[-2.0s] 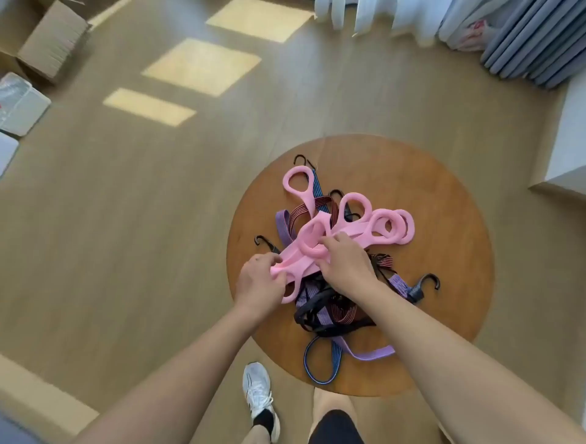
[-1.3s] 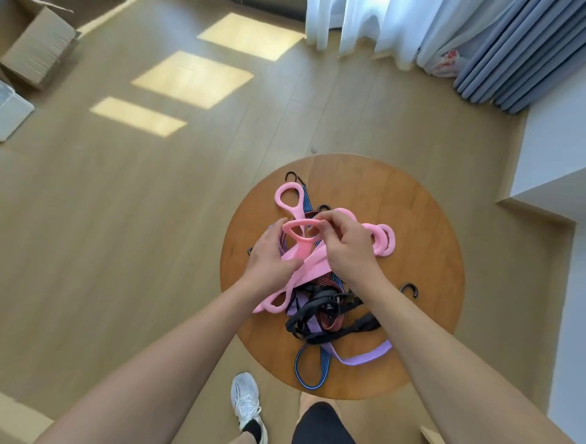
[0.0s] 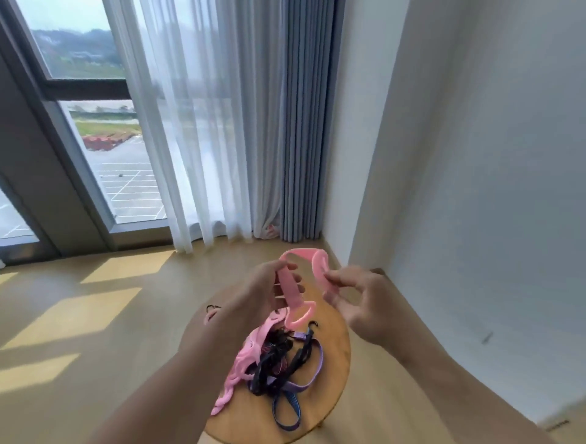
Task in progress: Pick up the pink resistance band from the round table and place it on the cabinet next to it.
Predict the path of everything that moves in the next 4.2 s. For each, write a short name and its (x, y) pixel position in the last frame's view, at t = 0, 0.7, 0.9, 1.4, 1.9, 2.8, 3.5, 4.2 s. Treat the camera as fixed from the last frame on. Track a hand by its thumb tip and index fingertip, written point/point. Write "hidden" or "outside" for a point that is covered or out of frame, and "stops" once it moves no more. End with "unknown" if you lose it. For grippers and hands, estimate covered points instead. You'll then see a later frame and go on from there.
pink resistance band: (295, 270) outside outside outside outside outside outside outside
left hand: (284, 264)/(297, 271) outside outside outside outside outside outside outside
right hand: (324, 296)/(319, 275) outside outside outside outside outside outside outside

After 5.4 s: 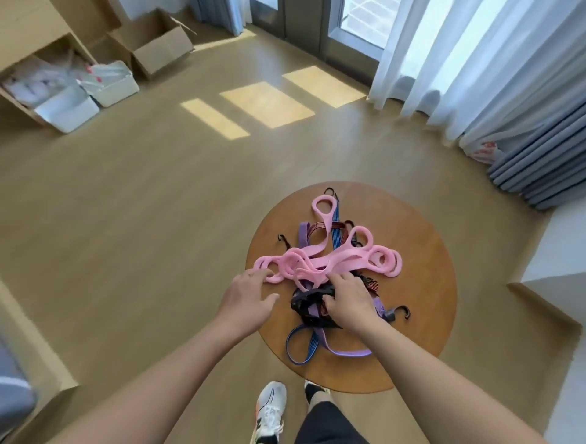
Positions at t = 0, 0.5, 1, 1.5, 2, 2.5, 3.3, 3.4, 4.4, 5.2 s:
pink resistance band: (307, 268) (307, 269) (334, 243) (409, 223) (557, 405) outside hidden hidden hidden hidden
left hand: (278, 291)/(270, 268) (288, 284)/(282, 267) (312, 268)/(310, 258) (402, 238)/(402, 246) outside/(578, 372) outside unknown
right hand: (326, 293)/(328, 273) (337, 276)/(331, 272) (342, 251)/(343, 249) (424, 208)/(433, 206) outside outside unknown

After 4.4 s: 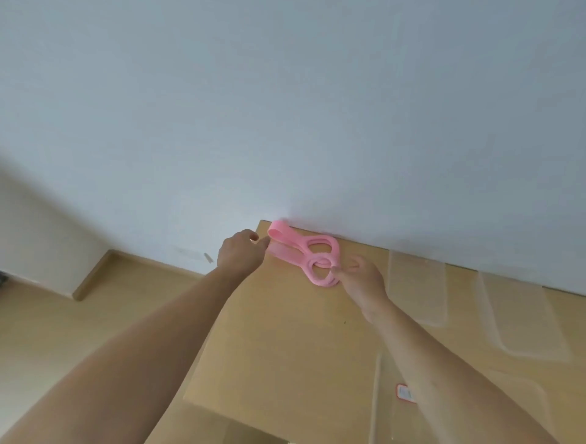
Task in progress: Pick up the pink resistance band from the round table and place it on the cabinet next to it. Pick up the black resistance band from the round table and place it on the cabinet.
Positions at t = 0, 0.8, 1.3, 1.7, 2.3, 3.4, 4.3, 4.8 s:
left hand: (267, 236)/(258, 238) outside outside outside outside unknown
right hand: (333, 267)/(343, 260) outside outside outside outside unknown

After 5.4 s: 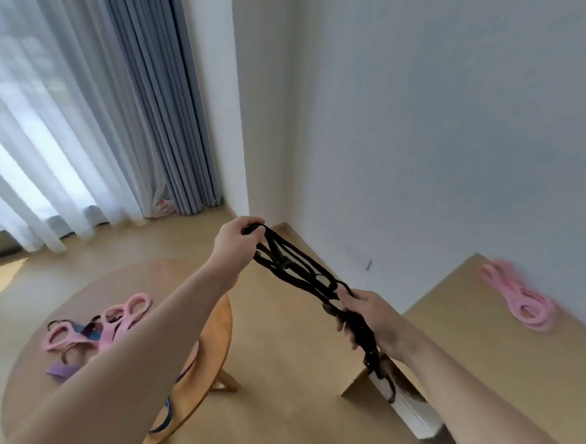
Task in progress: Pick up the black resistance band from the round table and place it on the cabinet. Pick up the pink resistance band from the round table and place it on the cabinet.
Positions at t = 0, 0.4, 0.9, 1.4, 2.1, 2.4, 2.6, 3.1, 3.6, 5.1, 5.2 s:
black strap with hooks: (311, 279) (461, 319) (519, 347) (490, 326) (457, 314) (461, 308) (481, 321) stops
pink resistance band: (121, 345) (121, 345) (121, 345) (121, 345) (121, 345) (121, 345) (121, 345) (121, 345) (121, 345) (99, 325) (89, 321)
left hand: (259, 227)/(265, 221) (411, 267)/(429, 243) (443, 275)/(471, 279) (473, 327)/(469, 319) (452, 324)/(446, 314) (444, 314)/(438, 304) (424, 311)/(418, 299) (245, 348)/(236, 332) (100, 421)/(88, 406) (94, 344)/(83, 340) (88, 329)/(67, 319)
right hand: (333, 291)/(326, 307) (493, 345)/(481, 363) (571, 381)/(553, 385) (521, 333)/(517, 310) (481, 333)/(477, 298) (471, 323)/(483, 292) (453, 325)/(462, 297) (283, 349)/(281, 315) (173, 378)/(164, 344) (116, 301)/(117, 307) (95, 292)/(93, 302)

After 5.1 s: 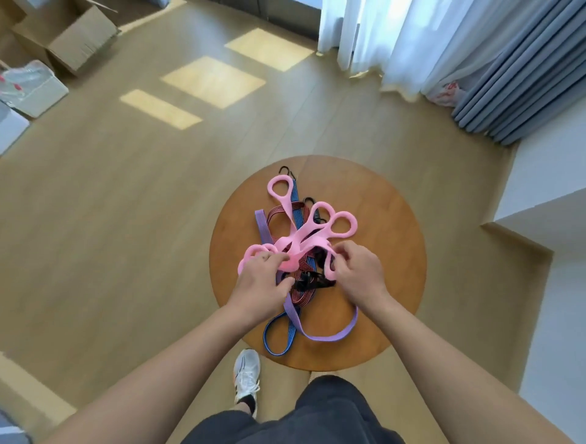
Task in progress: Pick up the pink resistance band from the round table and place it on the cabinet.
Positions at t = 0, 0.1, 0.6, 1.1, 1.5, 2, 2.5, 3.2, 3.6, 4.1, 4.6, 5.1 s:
pink resistance band: (307, 249) (305, 250) (299, 238) (290, 246) (310, 266) (272, 286) (330, 355) outside outside outside outside outside
left hand: (290, 278)/(288, 256) (298, 271)/(293, 233) (292, 258)/(295, 241) (277, 240)/(299, 215) (305, 257)/(346, 232) (256, 241)/(270, 259) (324, 337)/(340, 344) outside outside outside outside outside/(317, 414)
right hand: (338, 255)/(332, 254) (333, 244)/(323, 249) (376, 257)/(361, 251) (277, 319)/(317, 296) (265, 306)/(269, 283) (228, 357)/(246, 320) (314, 441)/(313, 408) outside outside outside outside outside

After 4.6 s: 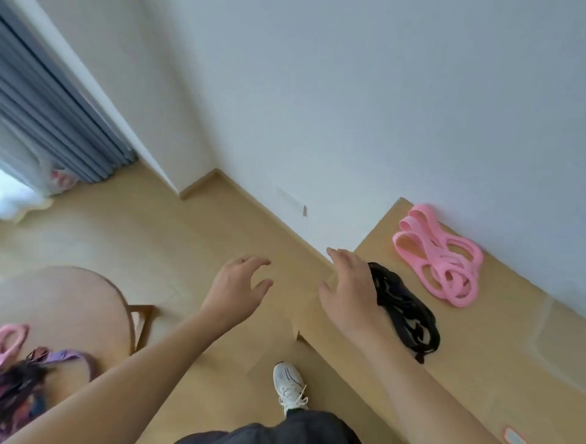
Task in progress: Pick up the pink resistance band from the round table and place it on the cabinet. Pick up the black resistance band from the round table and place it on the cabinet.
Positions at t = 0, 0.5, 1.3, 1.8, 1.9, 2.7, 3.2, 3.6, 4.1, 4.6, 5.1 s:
black strap with hooks: (20, 380) (20, 380) (20, 380) (2, 391) outside outside outside outside (29, 392) (332, 333) (372, 324)
left hand: (269, 280)/(270, 263) outside outside outside outside outside outside outside outside (288, 344)/(290, 314) (305, 329)/(304, 303)
right hand: (319, 282)/(330, 253) (77, 407)/(74, 364) outside outside outside outside outside outside outside (332, 367)/(340, 342) (334, 339)/(355, 296)

